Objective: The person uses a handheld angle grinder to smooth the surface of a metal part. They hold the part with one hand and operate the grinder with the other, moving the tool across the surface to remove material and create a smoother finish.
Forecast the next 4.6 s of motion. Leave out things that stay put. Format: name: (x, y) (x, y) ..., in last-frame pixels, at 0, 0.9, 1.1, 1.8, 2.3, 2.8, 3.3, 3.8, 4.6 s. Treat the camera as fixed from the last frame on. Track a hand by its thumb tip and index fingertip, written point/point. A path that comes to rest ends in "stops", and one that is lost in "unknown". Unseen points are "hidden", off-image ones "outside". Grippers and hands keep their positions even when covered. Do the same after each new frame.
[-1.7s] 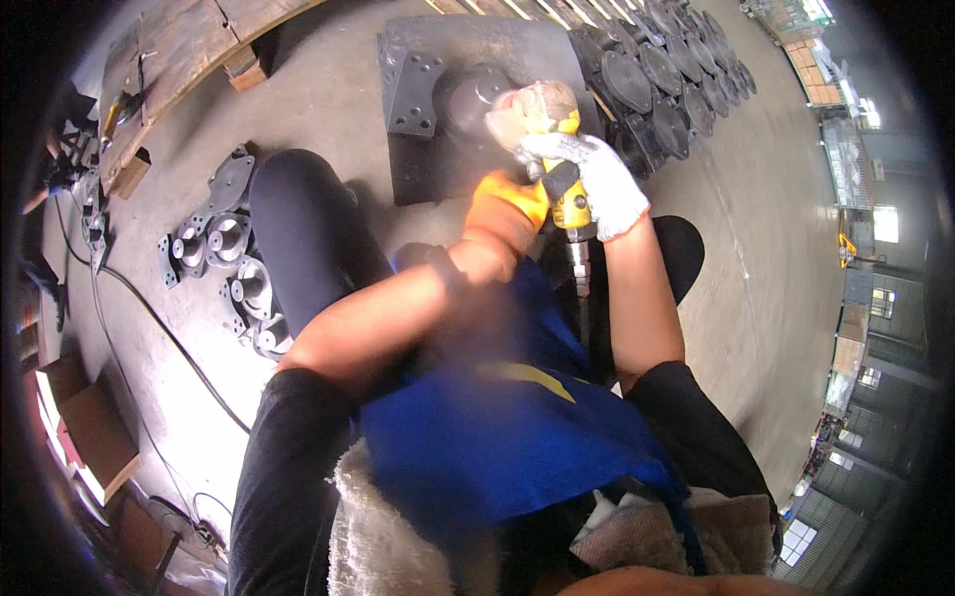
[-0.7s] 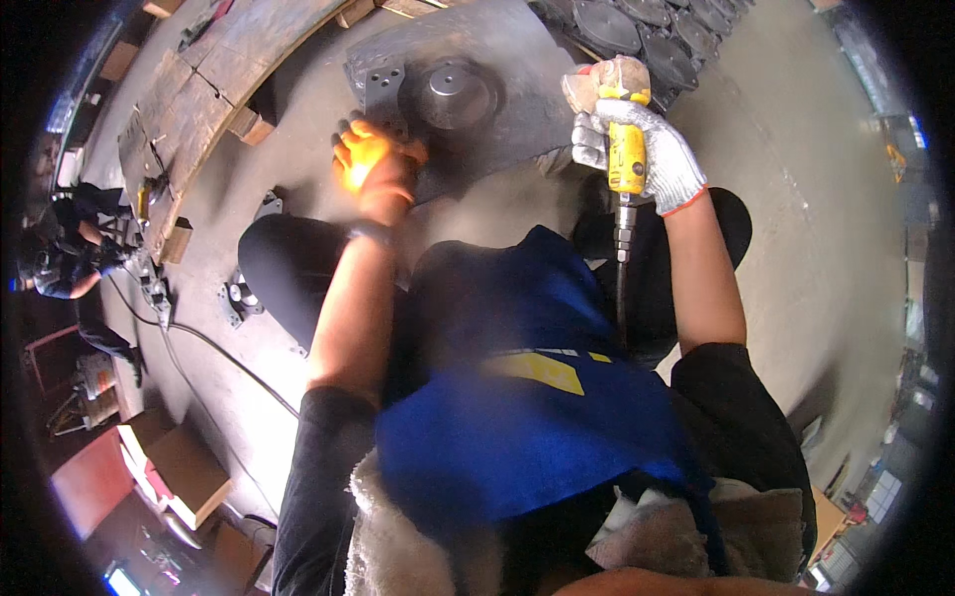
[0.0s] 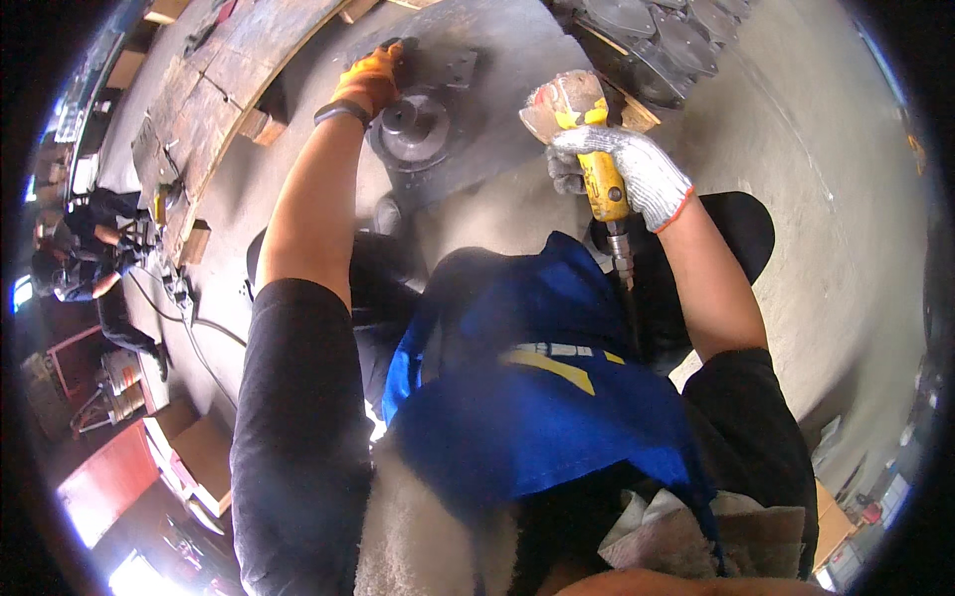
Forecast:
yellow pneumatic angle grinder: (588, 146) (505, 166) (527, 162) (506, 167) (503, 168) (507, 171) (499, 171) (503, 167) (508, 172)
left hand: (394, 90)/(401, 46) (512, 214)/(524, 193) (523, 212)/(536, 188) (514, 211)/(518, 193) (506, 207)/(512, 192) (513, 213)/(523, 205) (516, 198)/(513, 198) (511, 210)/(515, 202) (519, 208)/(525, 190)
right hand: (572, 138)/(561, 144) (495, 159)/(480, 173) (512, 163)/(500, 168) (479, 168)/(464, 184) (462, 178)/(457, 188) (481, 179)/(466, 194) (481, 187)/(470, 191) (482, 184)/(470, 192) (486, 163)/(476, 174)

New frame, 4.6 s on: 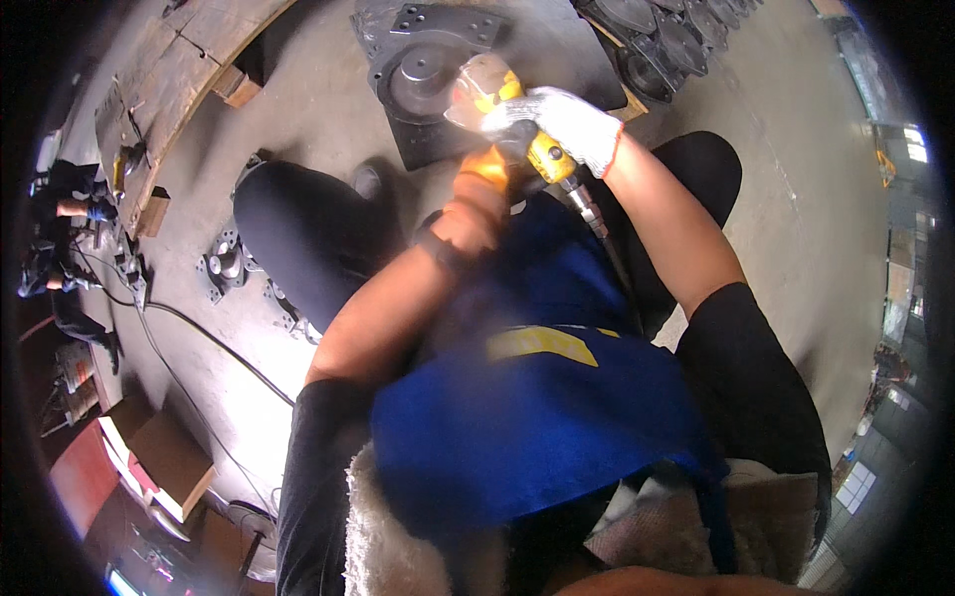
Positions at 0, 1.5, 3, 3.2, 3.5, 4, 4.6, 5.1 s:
yellow pneumatic angle grinder: (519, 125) (528, 115) (563, 116) (598, 122) (608, 144) (584, 148) (539, 159) (537, 152)
dark cast metal bracket with round hub: (427, 69) (427, 69) (427, 69) (427, 69) (438, 63) (450, 87) (431, 89) (431, 89)
left hand: (524, 164)/(530, 148) (522, 178)/(526, 160) (515, 133)/(504, 129) (400, 85)/(374, 80) (385, 71)/(383, 57) (439, 161)/(436, 145) (517, 205)/(525, 204) (514, 208)/(523, 211)
right hand: (505, 111)/(490, 123) (505, 113)/(495, 122) (549, 115)/(535, 118) (578, 116)/(561, 117) (584, 144)/(574, 141) (566, 142)/(554, 144) (516, 174)/(508, 173) (508, 163)/(499, 164)

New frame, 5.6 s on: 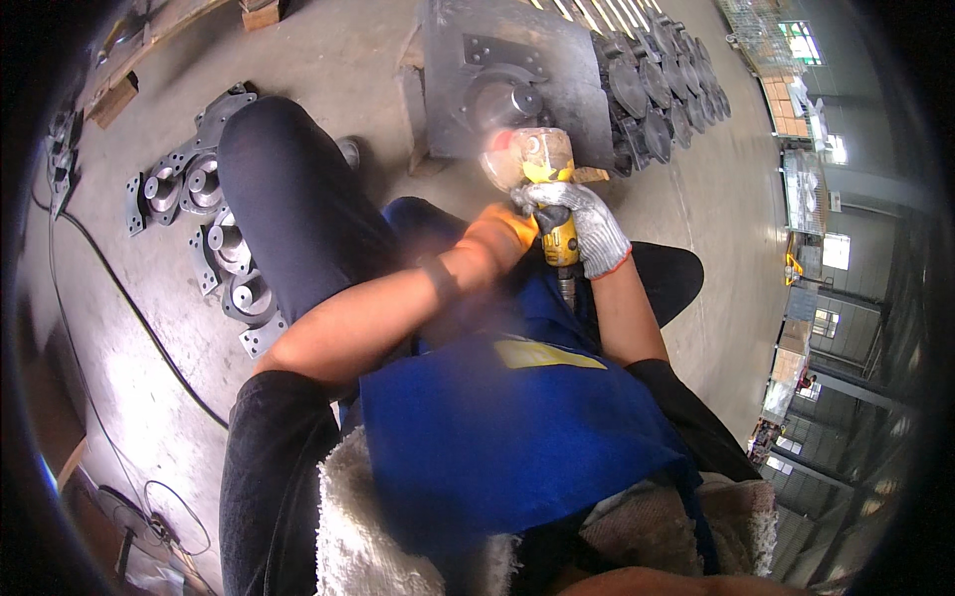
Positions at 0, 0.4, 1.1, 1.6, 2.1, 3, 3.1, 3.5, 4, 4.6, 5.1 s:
yellow pneumatic angle grinder: (549, 191) (544, 186) (540, 192) (606, 187) (638, 174) (627, 177) (626, 176) (616, 172) (623, 174) (608, 171) (610, 169)
dark cast metal bracket with round hub: (503, 89) (503, 89) (503, 89) (503, 89) (517, 110) (479, 85) (476, 85) (476, 81) (533, 101) (502, 89) (523, 85)
left hand: (513, 244)/(519, 240) (513, 239)/(520, 237) (514, 256)/(519, 239) (587, 245)/(585, 216) (475, 158)/(457, 138) (404, 95)/(429, 64) (403, 88)/(431, 62) (478, 51)/(466, 40) (496, 89)/(489, 76) (468, 155)/(474, 140) (580, 219)/(591, 203)
right hand: (537, 192)/(524, 190) (530, 190)/(519, 188) (534, 193)/(519, 191) (599, 192)/(582, 187) (643, 158)/(617, 149) (626, 158)/(605, 153) (624, 158)/(603, 154) (613, 158)/(595, 153) (618, 160)/(600, 157) (613, 162)/(589, 159) (602, 159)/(583, 161)

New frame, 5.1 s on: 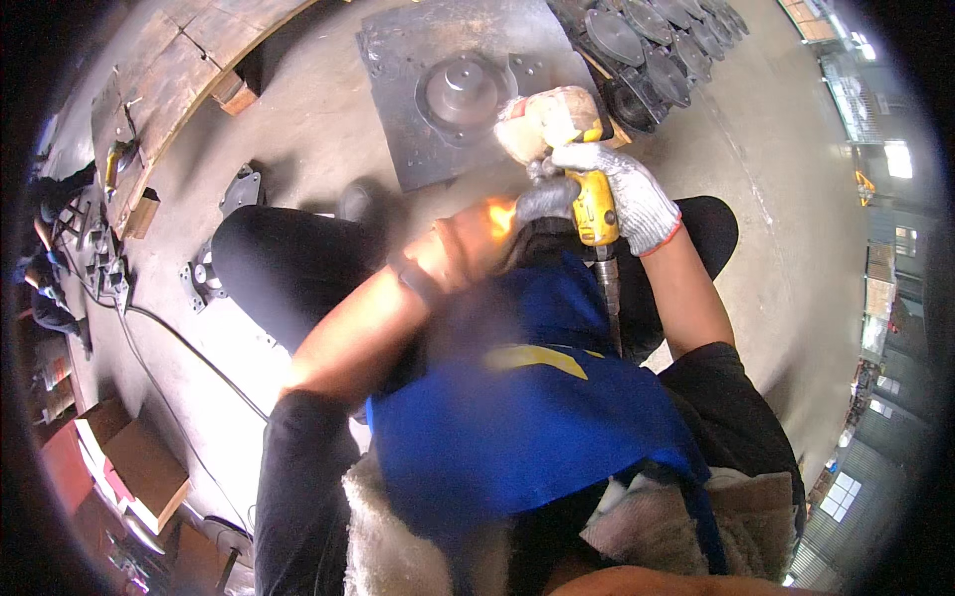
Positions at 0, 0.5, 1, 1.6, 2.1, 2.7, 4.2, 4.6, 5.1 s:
yellow pneumatic angle grinder: (579, 161) (601, 180) (591, 175) (504, 160) (545, 175) (528, 156) (535, 160) stops
left hand: (551, 233)/(565, 207) (463, 194)/(463, 187) (479, 198)/(495, 186) (507, 214)/(532, 187) (523, 251)/(536, 226) (527, 218)/(533, 209) (532, 217)/(543, 205) (548, 216)/(558, 204) (533, 217)/(533, 204)
right hand: (568, 152)/(552, 158) (598, 168)/(580, 188) (579, 168)/(567, 181) (499, 173)/(479, 171) (539, 170)/(518, 186) (504, 156)/(504, 160) (526, 158)/(518, 167) (526, 164)/(518, 173) (534, 162)/(528, 169)

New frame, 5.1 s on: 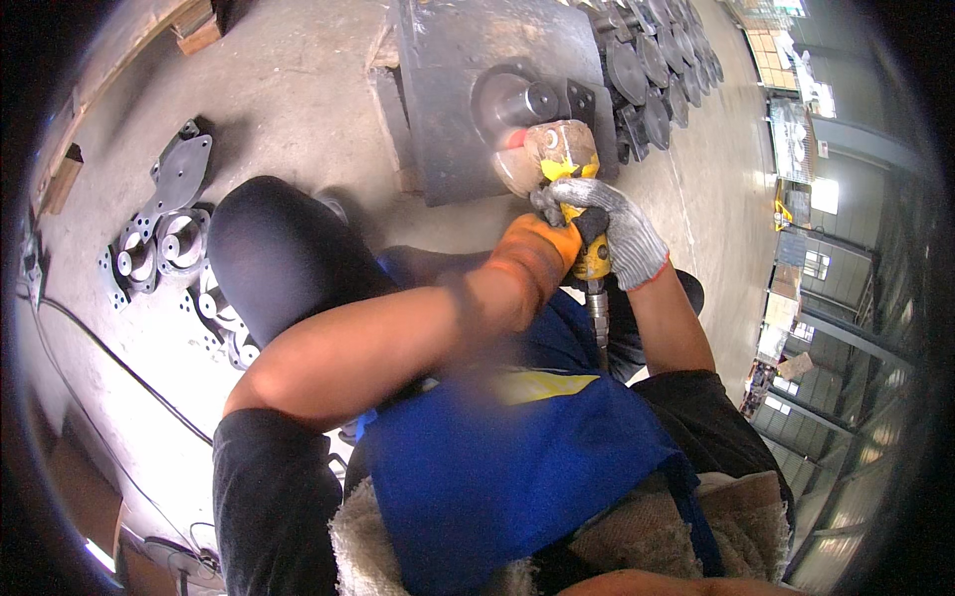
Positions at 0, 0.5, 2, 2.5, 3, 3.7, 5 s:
yellow pneumatic angle grinder: (575, 194) (583, 211) (581, 191) (577, 193) (603, 196) (590, 199) (594, 189)
left hand: (566, 256)/(560, 239) (597, 258)/(590, 241) (601, 236)/(571, 236) (584, 245)/(571, 233) (608, 248)/(615, 227) (614, 232)/(608, 229) (609, 231)/(597, 221)
right hand: (563, 195)/(551, 198) (574, 215)/(556, 213) (572, 187)/(562, 190) unknown

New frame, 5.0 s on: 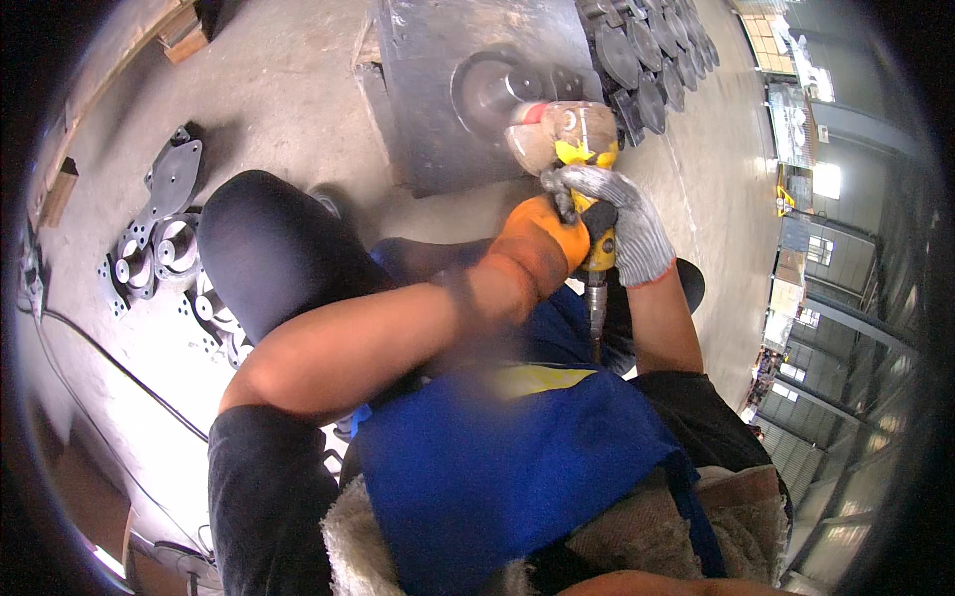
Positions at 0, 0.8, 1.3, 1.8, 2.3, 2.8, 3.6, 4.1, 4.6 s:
yellow pneumatic angle grinder: (585, 176) (641, 160) (661, 171) (645, 158) (627, 160) (608, 160) (604, 142) (579, 138) (650, 150)
left hand: (601, 218)/(589, 208) (539, 204)/(544, 190) (432, 147)/(442, 133) (468, 125)/(463, 76) (434, 135)/(456, 89) (570, 176)/(573, 165) (590, 170)/(559, 155) (558, 172)/(539, 163) (629, 181)/(594, 157)
right hand: (581, 180)/(563, 173) (655, 149)/(619, 149) (670, 163)/(639, 146) (643, 148)/(623, 147) (632, 149)/(606, 137) (620, 149)/(590, 132) (613, 138)/(591, 132) (606, 128)/(575, 119) (653, 145)/(629, 150)

